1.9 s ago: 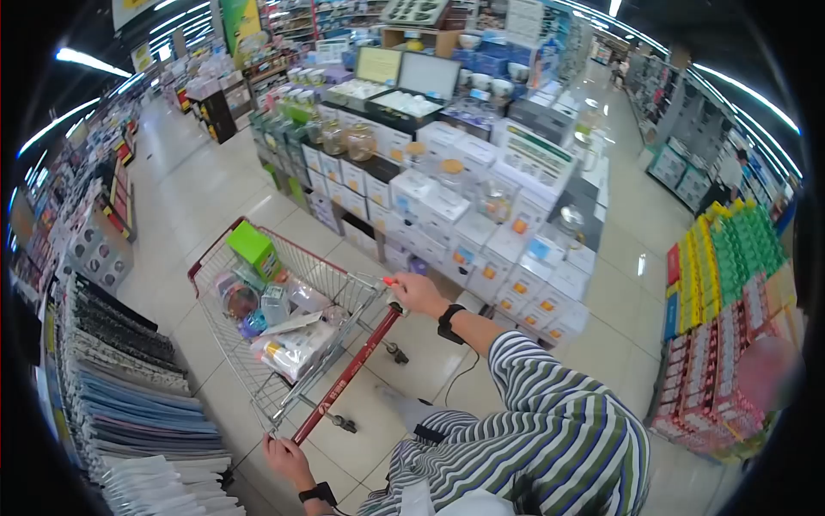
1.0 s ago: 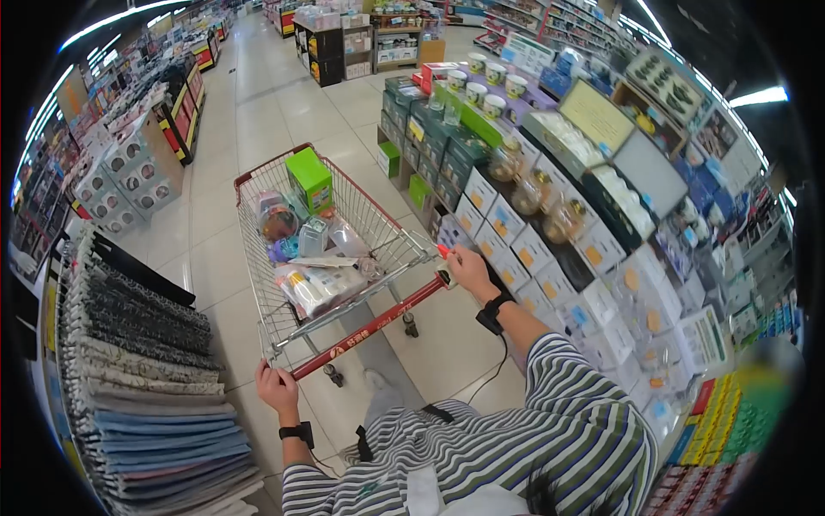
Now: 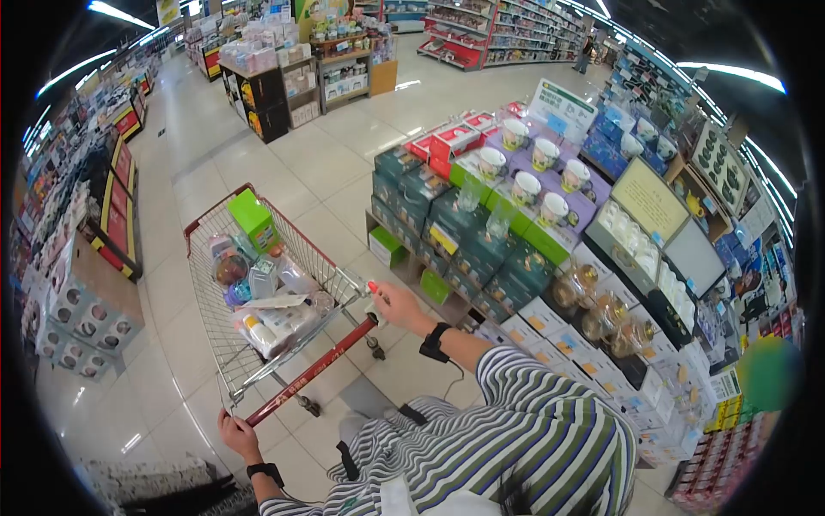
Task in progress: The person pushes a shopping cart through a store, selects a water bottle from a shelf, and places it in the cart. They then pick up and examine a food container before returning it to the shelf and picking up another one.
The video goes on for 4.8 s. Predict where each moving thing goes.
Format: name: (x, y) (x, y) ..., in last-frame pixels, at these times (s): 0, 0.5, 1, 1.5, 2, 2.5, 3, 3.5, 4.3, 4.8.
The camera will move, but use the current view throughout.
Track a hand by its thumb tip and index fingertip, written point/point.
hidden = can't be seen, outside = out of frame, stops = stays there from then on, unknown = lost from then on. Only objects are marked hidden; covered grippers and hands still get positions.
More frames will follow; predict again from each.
wire shopping cart with red handle: (271, 297) (238, 204) (240, 150) (253, 114) (270, 96) (284, 95) (263, 98) (230, 104) (196, 98) (186, 94)
left hand: (233, 419)/(239, 424) (192, 303)/(195, 309) (188, 219)/(189, 224) (198, 167)/(198, 171) (224, 131)/(223, 135) (233, 130)/(232, 131) (223, 134)/(222, 136) (207, 137)/(206, 139) (177, 125)/(177, 126) (167, 119)/(167, 120)
right hand: (376, 297)/(379, 295) (320, 207)/(323, 207) (302, 156)/(305, 156) (297, 133)/(301, 133) (309, 116)/(310, 116) (323, 110)/(328, 109) (310, 104)/(313, 103) (284, 96)/(285, 98) (236, 88)/(237, 90) (219, 86)/(220, 88)

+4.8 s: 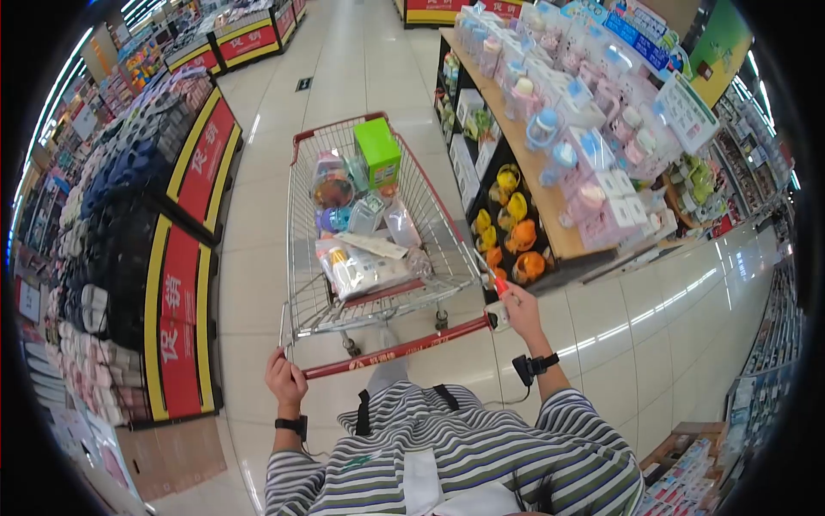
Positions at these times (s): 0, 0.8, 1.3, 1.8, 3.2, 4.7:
wire shopping cart with red handle: (370, 239) (349, 124) (347, 91) (350, 74) (348, 72) (354, 71)
clear water bottle with cream lid and pink handle: (416, 263) (416, 263) (416, 263) (416, 263) (368, 77) (406, 7)
left hand: (293, 367)/(293, 372) (278, 156)/(278, 162) (296, 92)/(296, 95) (305, 67)/(304, 70) (301, 71)/(301, 72) (300, 72)/(299, 76)
right hand: (504, 296)/(501, 297) (431, 113)/(434, 118) (419, 69)/(419, 73) (412, 52)/(411, 55) (366, 77)/(370, 78) (405, 15)/(417, 3)

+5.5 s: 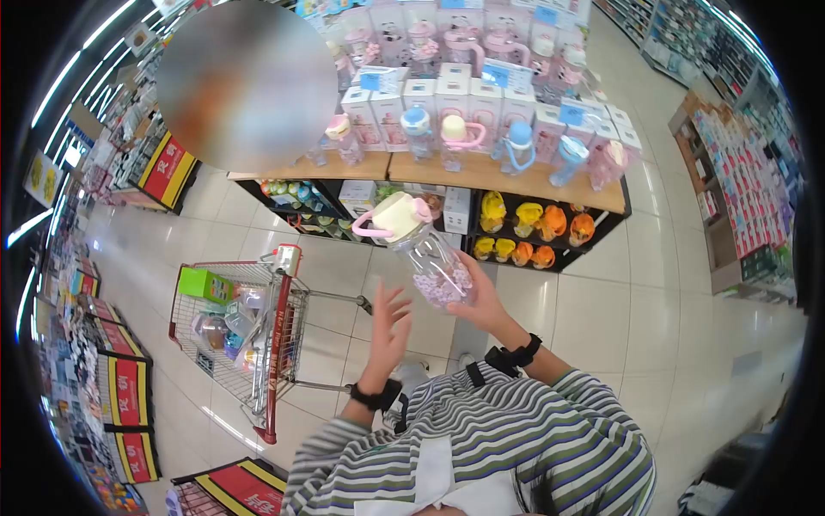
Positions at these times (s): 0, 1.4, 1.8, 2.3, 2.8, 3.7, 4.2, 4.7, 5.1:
clear water bottle with cream lid and pink handle: (423, 252) (516, 302) (565, 350) (627, 322) (656, 292) (578, 371) (538, 394) (420, 371) (243, 318)
left hand: (407, 317)/(384, 282) (527, 352)/(504, 305) (586, 393)/(561, 352) (641, 368)/(617, 338) (673, 324)/(648, 302) (602, 403)/(571, 383) (546, 427)/(525, 401) (431, 398)/(395, 373) (274, 403)/(249, 397)
right hand: (446, 309)/(453, 251) (539, 308)/(534, 282) (572, 344)/(563, 326) (641, 316)/(631, 294) (680, 280)/(669, 245) (600, 338)/(573, 355) (549, 366)/(533, 362) (412, 353)/(417, 348) (259, 279)/(269, 287)

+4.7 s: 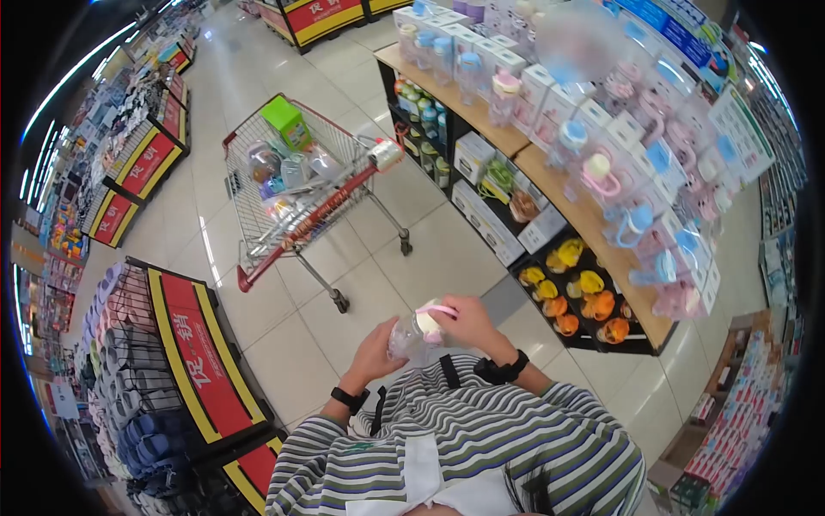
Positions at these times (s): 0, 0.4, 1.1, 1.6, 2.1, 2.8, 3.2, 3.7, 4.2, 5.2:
wire shopping cart with red handle: (299, 187) (299, 187) (297, 184) (296, 183) (282, 175) (263, 143) (264, 123) (265, 104) (270, 90) (277, 83)
clear water bottle with cream lid and pink handle: (420, 332) (312, 168) (340, 140) (326, 161) (313, 152) (276, 121) (269, 87) (260, 63) (259, 57) (270, 53)
left hand: (408, 359)/(398, 317) (277, 260)/(260, 239) (278, 253)/(278, 267) (271, 258)/(269, 272) (266, 252)/(261, 265) (230, 190)/(227, 202) (222, 159)/(218, 169) (224, 129)/(220, 139) (229, 109)/(225, 118) (231, 101)/(228, 111)
right hand: (432, 313)/(439, 313) (360, 151)/(362, 163) (334, 189)/(340, 175) (337, 200)/(336, 191) (326, 186)/(326, 181) (284, 145)/(284, 137) (271, 109)/(265, 93) (275, 51)/(276, 58) (278, 29)/(277, 32) (283, 33)/(286, 38)

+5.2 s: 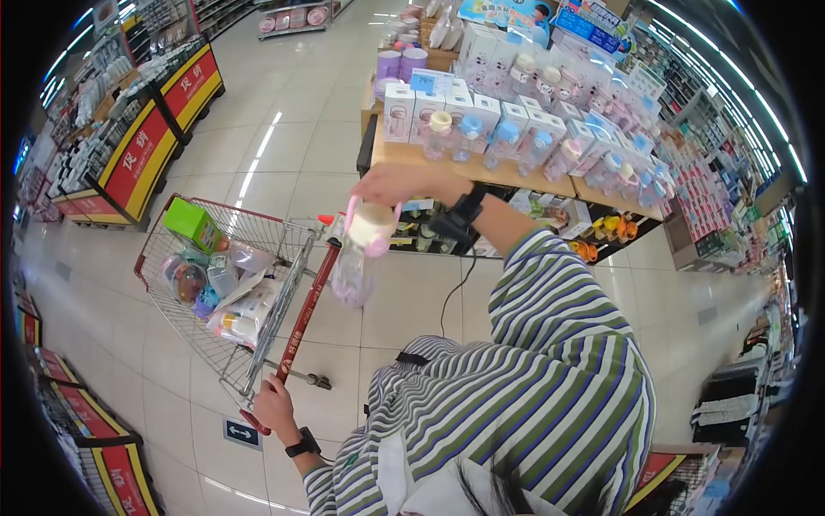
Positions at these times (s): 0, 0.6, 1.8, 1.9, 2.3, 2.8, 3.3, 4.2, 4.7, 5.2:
wire shopping cart with red handle: (235, 286) (236, 293) (246, 272) (245, 273) (246, 270) (244, 273) (244, 270) (239, 270) stops
clear water bottle with cream lid and pink handle: (361, 252) (459, 138) (398, 134) stops
right hand: (355, 196)/(379, 204) (454, 89)/(477, 102) (390, 111)/(406, 118) (390, 111)/(403, 118) (399, 115)/(402, 112) (403, 109)/(402, 102) (406, 107)/(400, 100) (400, 114)/(402, 108) (386, 130)/(396, 120) (398, 126)/(399, 111)

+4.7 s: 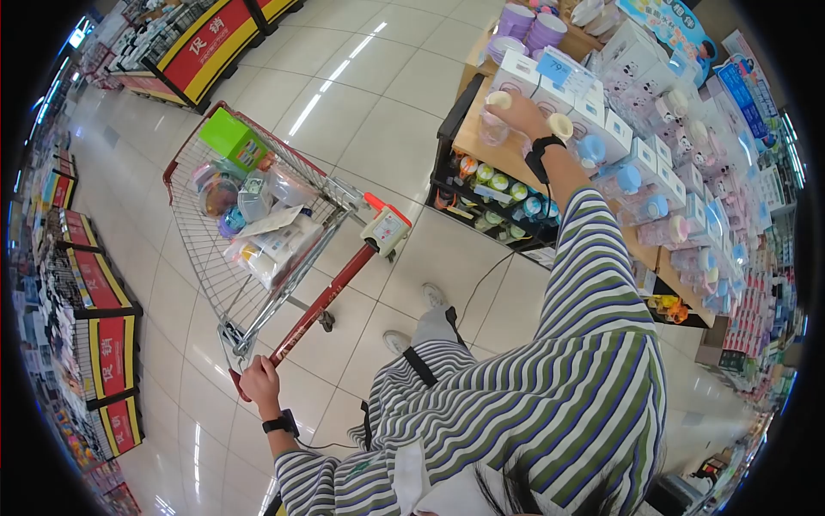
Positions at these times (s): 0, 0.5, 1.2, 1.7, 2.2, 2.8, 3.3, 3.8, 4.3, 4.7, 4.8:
wire shopping cart with red handle: (260, 226) (259, 232) (252, 238) (259, 245) (219, 242) (226, 166) (216, 122) (220, 78) (260, 24) outside outside
left hand: (262, 356)/(264, 368) (264, 355)/(264, 367) (270, 356)/(270, 369) (277, 357)/(277, 367) (276, 354)/(275, 366) (244, 291)/(241, 305) (214, 221)/(209, 235) (202, 151)/(196, 162) (212, 97)/(204, 104) (245, 45)/(237, 49) (251, 36)/(243, 40)
right hand: (489, 109)/(505, 98) (504, 105)/(512, 86) (374, 272)/(359, 250) (361, 290)/(361, 281) (349, 284)/(349, 280) (323, 225)/(322, 216) (296, 173)/(298, 165) (272, 120)/(276, 114) (275, 72)/(278, 62) (311, 38)/(315, 34) (316, 31)/(321, 27)

